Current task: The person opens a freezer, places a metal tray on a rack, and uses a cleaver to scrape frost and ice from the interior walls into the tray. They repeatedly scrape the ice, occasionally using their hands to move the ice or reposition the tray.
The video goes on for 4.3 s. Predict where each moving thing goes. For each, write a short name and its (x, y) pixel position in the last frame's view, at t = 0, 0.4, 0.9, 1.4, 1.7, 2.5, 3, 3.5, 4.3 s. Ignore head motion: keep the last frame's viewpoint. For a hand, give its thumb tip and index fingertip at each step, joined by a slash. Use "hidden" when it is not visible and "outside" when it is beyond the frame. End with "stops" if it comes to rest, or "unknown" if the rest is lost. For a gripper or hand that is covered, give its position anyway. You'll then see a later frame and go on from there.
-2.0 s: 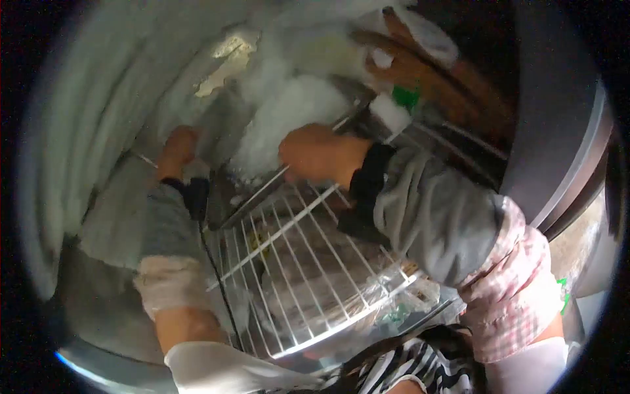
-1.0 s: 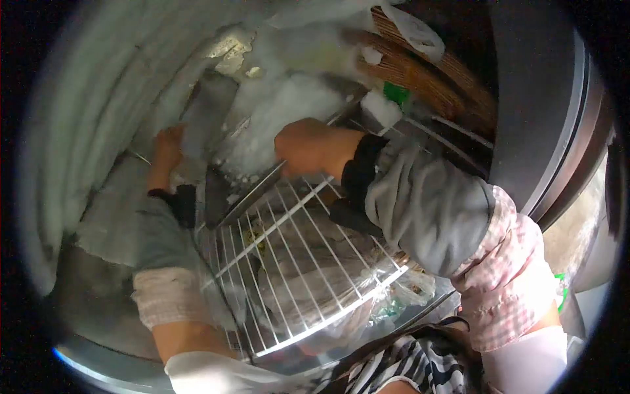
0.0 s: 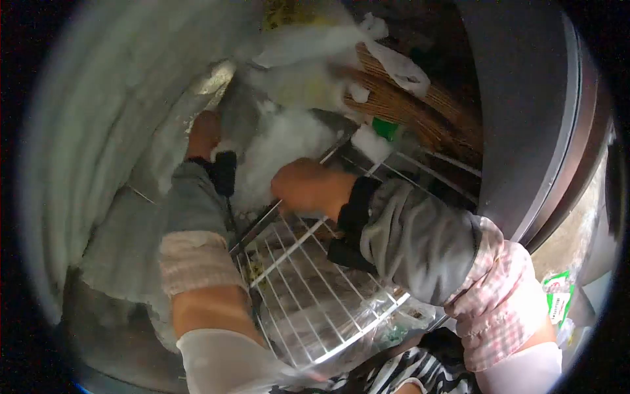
cleaver with wooden handle: (234, 113) (195, 139) (214, 123) (243, 87) (211, 171) (210, 226) (198, 233) (183, 234) (167, 229)
rectangular metal tray: (285, 160) (270, 169) (270, 168) (287, 148) (269, 172) (256, 190) (250, 212) (266, 163) (257, 189)
left hand: (216, 121)/(217, 112) (176, 162)/(173, 148) (189, 140)/(190, 128) (225, 96)/(226, 102) (190, 178)/(193, 191) (201, 237)/(211, 241) (196, 243)/(216, 241) (178, 246)/(193, 239) (172, 247)/(180, 237)
right hand: (288, 207)/(292, 195) (288, 211)/(291, 199) (289, 211)/(291, 199) (285, 206)/(285, 196) (281, 206)/(283, 187) (293, 191)/(288, 184) (237, 290)/(245, 263) (337, 107)/(345, 96) (354, 154)/(348, 143)

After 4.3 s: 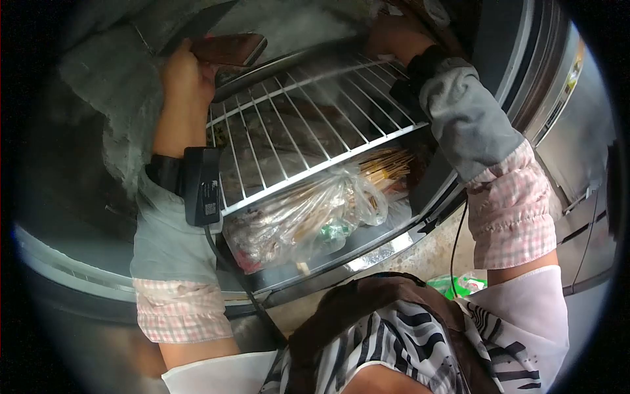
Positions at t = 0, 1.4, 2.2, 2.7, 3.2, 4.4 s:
cleaver with wooden handle: (192, 25) outside outside outside outside outside
rectangular metal tray: (290, 30) (280, 34) (269, 32) (275, 32) stops
left hand: (187, 40)/(195, 40) (266, 71)/(262, 63) (239, 80)/(237, 72) (251, 77)/(244, 71) (252, 76)/(243, 71) (237, 83)/(231, 76)
right hand: (377, 41)/(376, 34) (383, 52)/(381, 24) (400, 9)/outside (436, 43)/(436, 4) (414, 46)/(411, 5) (402, 33)/(405, 6)

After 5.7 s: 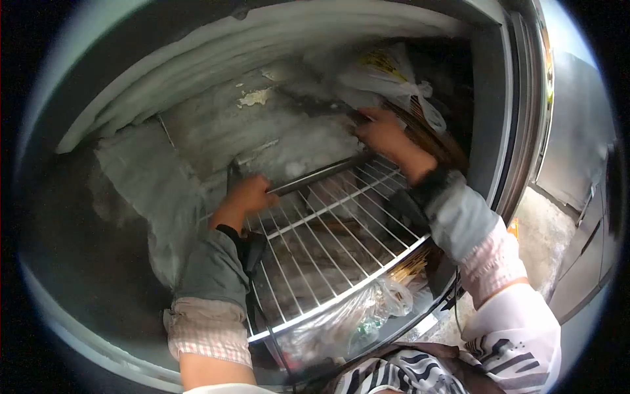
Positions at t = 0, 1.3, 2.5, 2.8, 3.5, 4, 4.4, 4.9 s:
cleaver with wooden handle: (323, 105) (541, 161) (533, 169) (527, 149) (538, 181) (544, 180) (390, 100) (384, 103)
rectangular metal tray: (299, 154) (356, 208) (359, 229) (352, 225) (356, 227) (359, 223) (350, 229) (345, 219)
left hand: (278, 199)/(264, 196) (326, 278)/(312, 264) (293, 301)/(279, 294) (290, 296)/(276, 290) (292, 300)/(279, 291) (293, 294)/(280, 284) (292, 294)/(277, 287) (297, 290)/(282, 285)
right hand: (357, 126)/(358, 108) (577, 241)/(574, 192) (569, 248)/(564, 193) (575, 237)/(564, 176) (573, 267)/(574, 217) (576, 264)/(579, 213) (451, 164)/(444, 126) (463, 154)/(454, 120)

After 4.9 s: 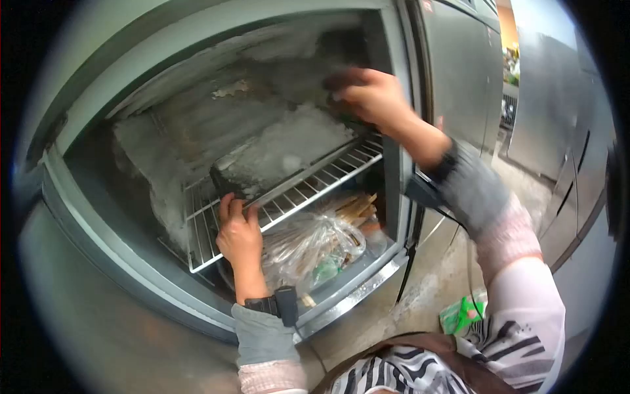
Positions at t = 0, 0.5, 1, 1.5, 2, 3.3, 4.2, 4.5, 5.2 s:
cleaver with wooden handle: (293, 76) (324, 122) (266, 111) (206, 102) (227, 128) (204, 141) (249, 133) (297, 159) (262, 173)
rectangular metal tray: (283, 154) (272, 159) (276, 159) (264, 172) (262, 175) (250, 176) stops
left hand: (254, 207)/(245, 206) (243, 209)/(230, 206) (241, 213)/(230, 209) (220, 231)/(210, 227) (208, 241)/(197, 238) (206, 237)/(193, 233) (204, 230)/(188, 226) (301, 242)/(293, 231) (270, 208)/(268, 211)
right hand: (347, 96)/(346, 79) (415, 167)/(406, 135) (337, 139)/(331, 112) (252, 126)/(255, 108) (300, 149)/(295, 120) (240, 141)/(239, 137) (291, 152)/(286, 159) (321, 208)/(302, 204) (348, 262)/(313, 249)

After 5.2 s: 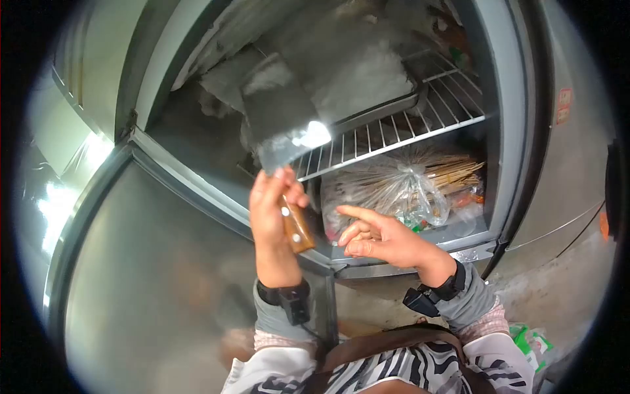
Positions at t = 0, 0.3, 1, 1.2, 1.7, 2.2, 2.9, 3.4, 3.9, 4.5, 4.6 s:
cleaver with wooden handle: (281, 133) (240, 132) (234, 134) (225, 137) (244, 137) (307, 125) (339, 133) (379, 45) (293, 27) (338, 13) (340, 12)
left hand: (280, 171)/(282, 171) (224, 162)/(242, 163) (223, 192)/(245, 184) (214, 205)/(231, 195) (240, 190)/(258, 185) (332, 168)/(345, 170) (376, 162)/(405, 143) (289, 188)/(296, 186) (294, 186)/(272, 173) (297, 188)/(279, 178) (295, 187)/(279, 179)
right hand: (349, 248)/(339, 214) (346, 243)/(333, 220) (426, 245)/(416, 243) (439, 243)/(431, 242) (448, 233)/(441, 232) (401, 221)/(379, 206) (416, 201)/(386, 209) (451, 94)/(441, 70) (366, 35)/(348, 16) (397, 50)/(403, 37) (396, 52)/(404, 42)

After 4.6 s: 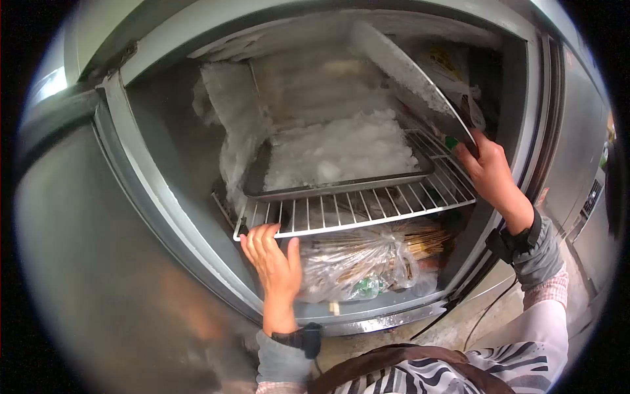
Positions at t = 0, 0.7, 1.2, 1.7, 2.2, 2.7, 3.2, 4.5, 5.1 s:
cleaver with wooden handle: (423, 84) (374, 79) (390, 79) (397, 78) (396, 70) (362, 67) (352, 72) (215, 184) (243, 168)
rectangular metal tray: (339, 156) (339, 156) (339, 156) (339, 156) (339, 156) (339, 156) (339, 156) (339, 156) (329, 143)
left hand: (295, 239)/(277, 226) (290, 247)/(277, 232) (289, 249)/(278, 234) (288, 250)/(275, 234) (288, 251)/(275, 234) (287, 254)/(275, 236) (286, 256)/(274, 236) (254, 322)/(210, 282) (254, 293)/(213, 263)
right hand: (459, 141)/(461, 133) (417, 124)/(420, 116) (434, 127)/(434, 114) (444, 131)/(443, 115) (436, 118)/(436, 110) (409, 113)/(407, 92) (386, 105)/(391, 100) (411, 206)/(404, 185) (350, 172)/(344, 171)

